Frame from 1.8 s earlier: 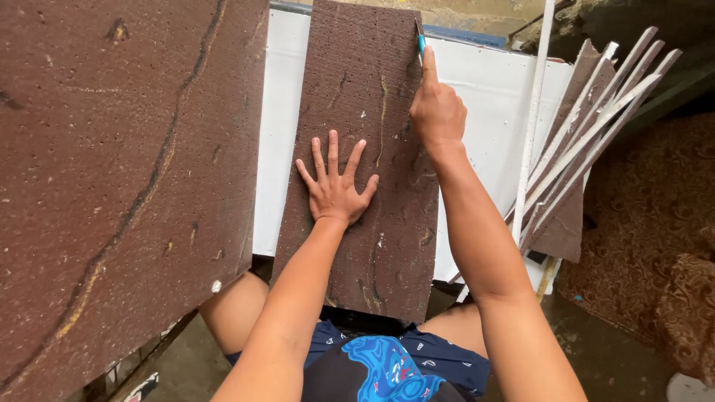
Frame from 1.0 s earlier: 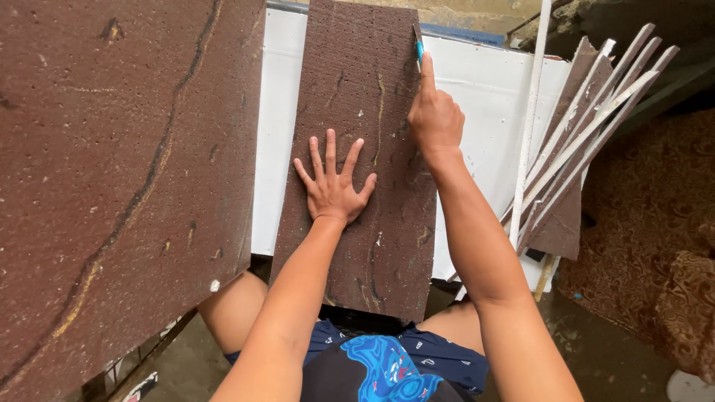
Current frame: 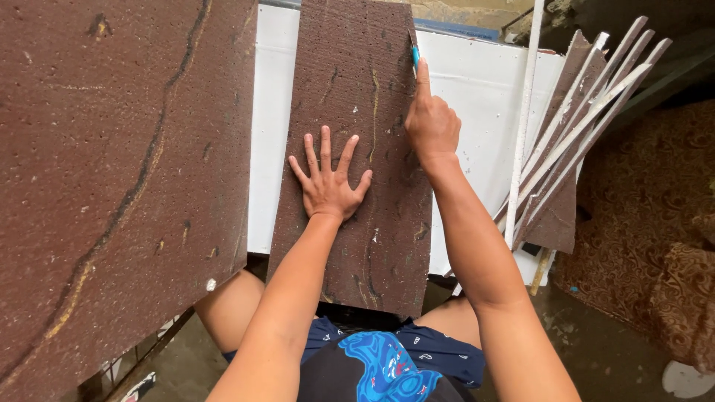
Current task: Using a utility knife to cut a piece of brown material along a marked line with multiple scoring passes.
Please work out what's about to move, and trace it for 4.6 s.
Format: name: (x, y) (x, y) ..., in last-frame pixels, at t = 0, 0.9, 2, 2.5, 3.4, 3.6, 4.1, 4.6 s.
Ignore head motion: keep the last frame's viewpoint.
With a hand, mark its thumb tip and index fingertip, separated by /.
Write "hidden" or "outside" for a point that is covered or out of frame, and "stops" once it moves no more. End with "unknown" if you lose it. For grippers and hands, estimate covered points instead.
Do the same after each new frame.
blue utility knife: (416, 55) (418, 68) (422, 84) (423, 90) (424, 99) (425, 102) (426, 109) (427, 118)
right hand: (422, 101)/(423, 61) (422, 115)/(425, 74) (424, 127)/(429, 90) (427, 132)/(431, 94) (427, 143)/(430, 104) (428, 143)/(432, 106) (427, 149)/(431, 112) (429, 157)/(434, 121)

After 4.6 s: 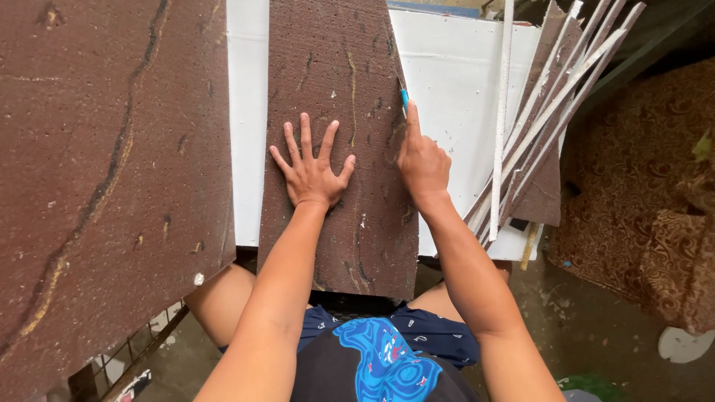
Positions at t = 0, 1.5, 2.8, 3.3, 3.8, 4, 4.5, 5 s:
blue utility knife: (404, 98) (410, 117) (411, 133) (412, 138) (413, 145) (413, 146) (415, 153) (415, 158)
right hand: (410, 138)/(412, 101) (412, 157)/(416, 122) (414, 171)/(418, 137) (415, 177)/(419, 142) (416, 183)/(421, 150) (416, 184)/(421, 150) (416, 191)/(421, 157) (415, 196)/(422, 163)

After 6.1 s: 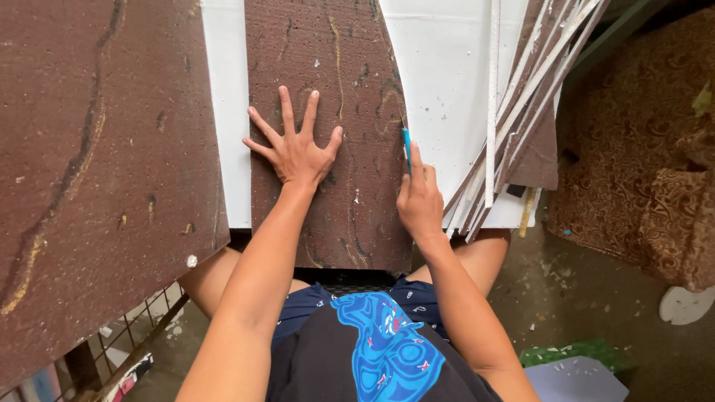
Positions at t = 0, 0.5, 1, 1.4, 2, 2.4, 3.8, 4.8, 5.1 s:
blue utility knife: (407, 140) (404, 96) (402, 91) (402, 92) (401, 96) (403, 102) (406, 124) (407, 141) (407, 145)
narrow brown foam panel: (326, 106) (319, 61) stops
left hand: (337, 132)/(317, 95) (324, 84)/(296, 45) (379, 150)/(375, 116) stops
right hand: (408, 178)/(412, 143) (405, 131)/(411, 98) (404, 134)/(410, 96) (404, 140)/(407, 97) (405, 144)/(407, 101) (405, 149)/(409, 106) (409, 168)/(411, 128) (410, 185)/(414, 146) (410, 189)/(414, 150)

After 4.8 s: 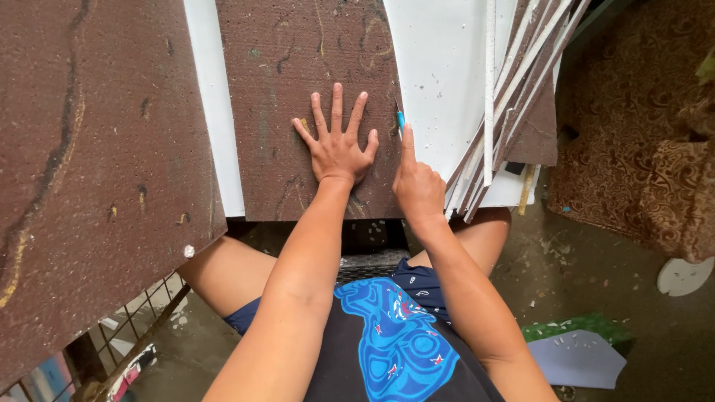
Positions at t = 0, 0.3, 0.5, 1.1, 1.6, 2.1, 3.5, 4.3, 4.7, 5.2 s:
blue utility knife: (401, 121) (402, 125) (401, 129) (404, 143) (404, 145) (400, 132) (397, 119) (399, 132) (400, 137) (401, 144)
narrow brown foam panel: (309, 39) (310, 39) (310, 40) (310, 40) (308, 40) (304, 25) (301, 26) (303, 29) stops
left hand: (373, 133)/(366, 94) (373, 132)/(366, 93) (373, 132)/(366, 93) (372, 133)/(366, 95) (373, 129)/(360, 91) (280, 90)/(247, 63) (379, 139)/(373, 108) stops
right hand: (406, 166)/(408, 125) (406, 170)/(409, 130) (406, 173)/(409, 133) (406, 185)/(410, 148) (406, 185)/(410, 147) (405, 175)/(407, 135) (399, 165)/(403, 122) (401, 177)/(405, 135) (402, 182)/(407, 141) (404, 190)/(408, 149)

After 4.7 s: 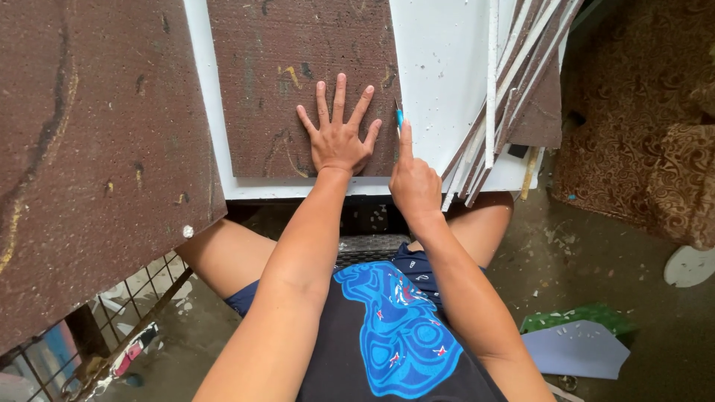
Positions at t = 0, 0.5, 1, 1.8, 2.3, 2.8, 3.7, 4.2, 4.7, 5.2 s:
blue utility knife: (400, 118) (401, 127) (402, 138) (402, 153) (402, 152) (402, 158) (401, 187) (405, 220) (428, 160) (419, 150)
narrow brown foam panel: (302, 10) (303, 11) (303, 13) (303, 18) (304, 20) (304, 23) (305, 26) (303, 23) (299, 19) (308, 34)
left hand: (379, 121)/(373, 87) (380, 120)/(370, 86) (381, 120)/(370, 85) (381, 120)/(370, 85) (383, 122)/(370, 85) (385, 121)/(371, 85) (385, 122)/(372, 85) (384, 122)/(371, 85) (304, 97)/(269, 65) (291, 131)/(252, 101)
right hand: (403, 165)/(407, 122) (405, 173)/(408, 131) (405, 182)/(410, 143) (404, 195)/(412, 157) (403, 191)/(411, 156) (402, 198)/(411, 162) (399, 226)/(411, 192) (409, 254)/(414, 218) (431, 182)/(429, 179) (419, 171)/(417, 164)

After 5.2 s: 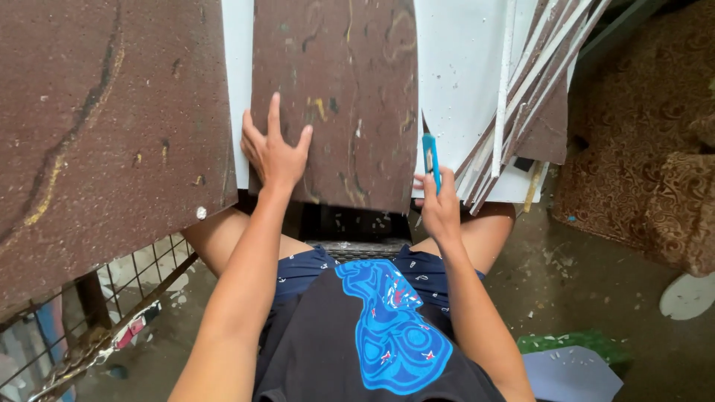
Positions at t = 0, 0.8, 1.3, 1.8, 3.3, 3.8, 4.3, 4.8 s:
blue utility knife: (430, 155) (420, 79) outside outside outside outside (396, 5) (399, 20)
narrow brown foam panel: (335, 39) (335, 77) (333, 71) stops
left hand: (309, 129)/(276, 96) (359, 110)/(347, 72) stops
right hand: (429, 175)/(428, 169) (417, 108)/(428, 75) outside outside outside (402, 26)/outside (404, 48)/(408, 10) (408, 63)/(411, 28)

